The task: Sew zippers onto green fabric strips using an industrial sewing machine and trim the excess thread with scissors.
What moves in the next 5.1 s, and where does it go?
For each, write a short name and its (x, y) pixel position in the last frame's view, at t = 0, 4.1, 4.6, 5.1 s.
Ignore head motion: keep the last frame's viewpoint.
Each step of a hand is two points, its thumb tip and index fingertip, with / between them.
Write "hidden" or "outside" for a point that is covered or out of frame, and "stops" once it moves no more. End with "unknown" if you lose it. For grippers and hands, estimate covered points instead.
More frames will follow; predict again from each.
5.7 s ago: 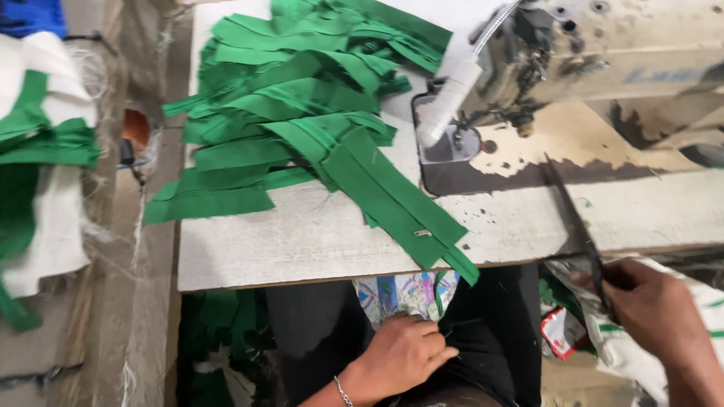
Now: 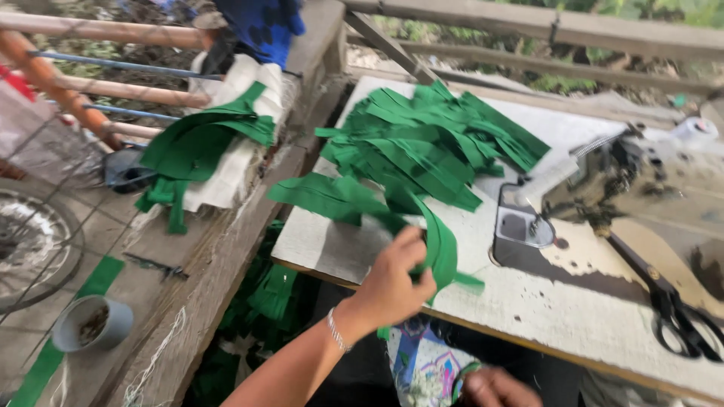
green fabric strip with zipper: (432, 240) (496, 333) (476, 299) (498, 327)
left hand: (425, 274)/(417, 274) (430, 331)/(422, 323) (412, 282)/(425, 281) (423, 300)/(443, 288)

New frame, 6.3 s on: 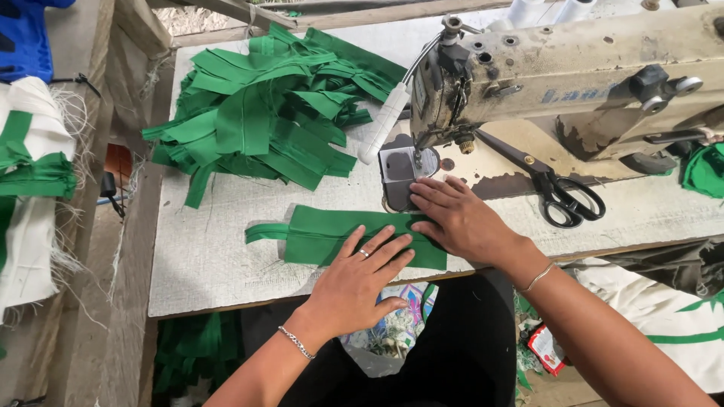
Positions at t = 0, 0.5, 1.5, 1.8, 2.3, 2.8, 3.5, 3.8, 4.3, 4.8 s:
green fabric strip with zipper: (360, 240) (360, 240) (353, 237) (346, 242) (347, 187) (346, 192) (342, 193) (341, 181) stops
left hand: (406, 303)/(413, 253) (404, 305)/(411, 254) (401, 300)/(401, 248) (412, 297)/(409, 241) (410, 234)/(406, 188) (407, 242)/(406, 196) (406, 237)/(403, 191) (405, 223)/(401, 181) (403, 217)/(399, 177) (403, 219)/(401, 175)
right hand: (414, 227)/(410, 198) (419, 220)/(414, 197) (423, 256)/(419, 235) (417, 274)/(414, 232) (426, 190)/(426, 172) (419, 173)/(420, 171) (421, 200)/(421, 191) (416, 205)/(415, 177) stops

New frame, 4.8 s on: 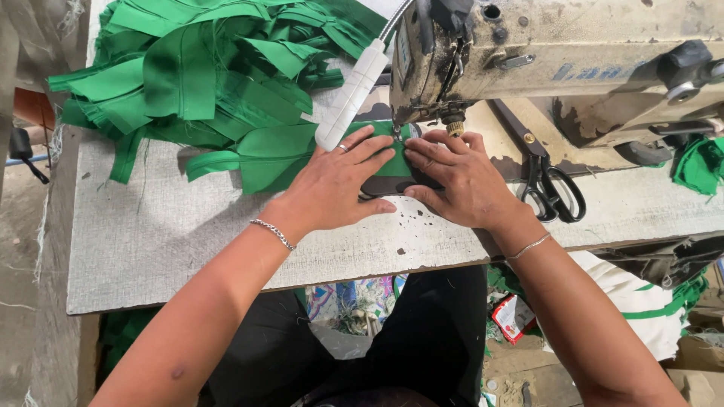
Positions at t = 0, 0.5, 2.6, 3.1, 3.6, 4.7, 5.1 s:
black-handled scissors: (534, 151) (534, 151) (534, 151) (557, 139) (501, 271) (396, 295) (400, 295)
green fabric strip with zipper: (317, 157) (317, 156) (313, 183) (233, 259) (239, 263) (247, 263) (247, 264)
left hand: (393, 208)/(393, 156) (395, 211)/(391, 156) (390, 240)/(388, 181) (326, 282)/(314, 235) (321, 273)/(316, 239) stops

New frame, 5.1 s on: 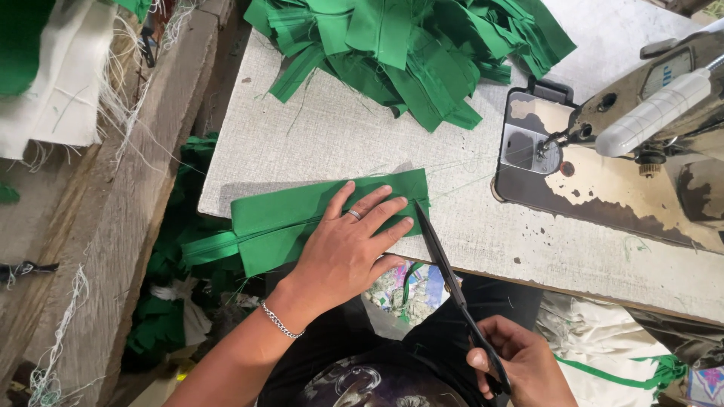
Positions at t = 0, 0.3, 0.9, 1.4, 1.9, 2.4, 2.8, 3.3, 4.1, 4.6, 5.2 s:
black-handled scissors: (459, 301) (458, 292) (477, 283) (489, 306) (482, 295) (487, 308) (483, 303) (506, 317) outside stops
green fabric strip with zipper: (326, 220) (325, 221) (328, 223) (398, 222) (414, 246) (406, 240) (410, 244) (420, 251) (421, 284) (426, 271) (457, 307)
left hand: (400, 259)/(408, 225) (400, 261)/(408, 226) (399, 262)/(409, 224) (397, 217)/(399, 216) (405, 225)/(409, 208) (393, 219)/(408, 207) (398, 224)/(413, 208) (407, 230)/(423, 214) (450, 271)/(447, 240) (455, 251)/(452, 218) (461, 294)/(462, 287)
right hand: (465, 350)/(469, 348) (467, 340)/(472, 338) (490, 327)/(484, 325) (474, 364)/(477, 344) (444, 352)/(466, 327) (449, 366)/(472, 340) (442, 360)/(463, 334) (472, 363)/(480, 347) (567, 273)/(610, 216) (564, 281)/(570, 222) (472, 303)/(476, 303)

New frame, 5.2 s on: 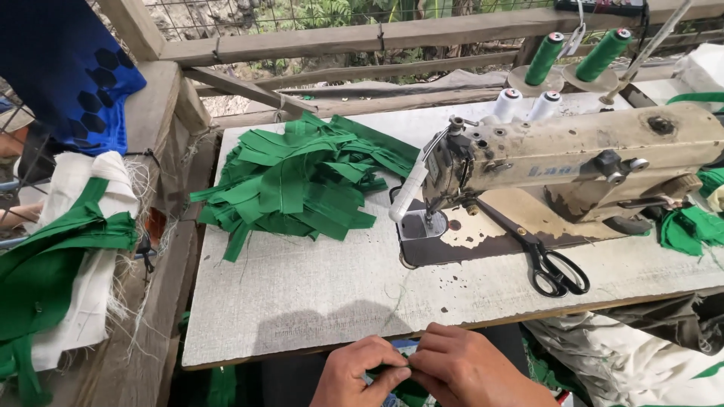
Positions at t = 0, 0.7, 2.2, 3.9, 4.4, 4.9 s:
green fabric strip with zipper: (403, 382) (396, 388) (426, 342) (429, 326) (417, 319) (448, 339)
left hand: (407, 369)/(406, 363) (384, 362)/(397, 358) (409, 329)/(405, 312) (424, 317)/(422, 317) (429, 315)/(429, 308) (438, 343)/(440, 326)
right hand: (404, 373)/(412, 372) (424, 393)/(404, 386) (421, 320)/(419, 318) (431, 323)/(442, 330) unknown

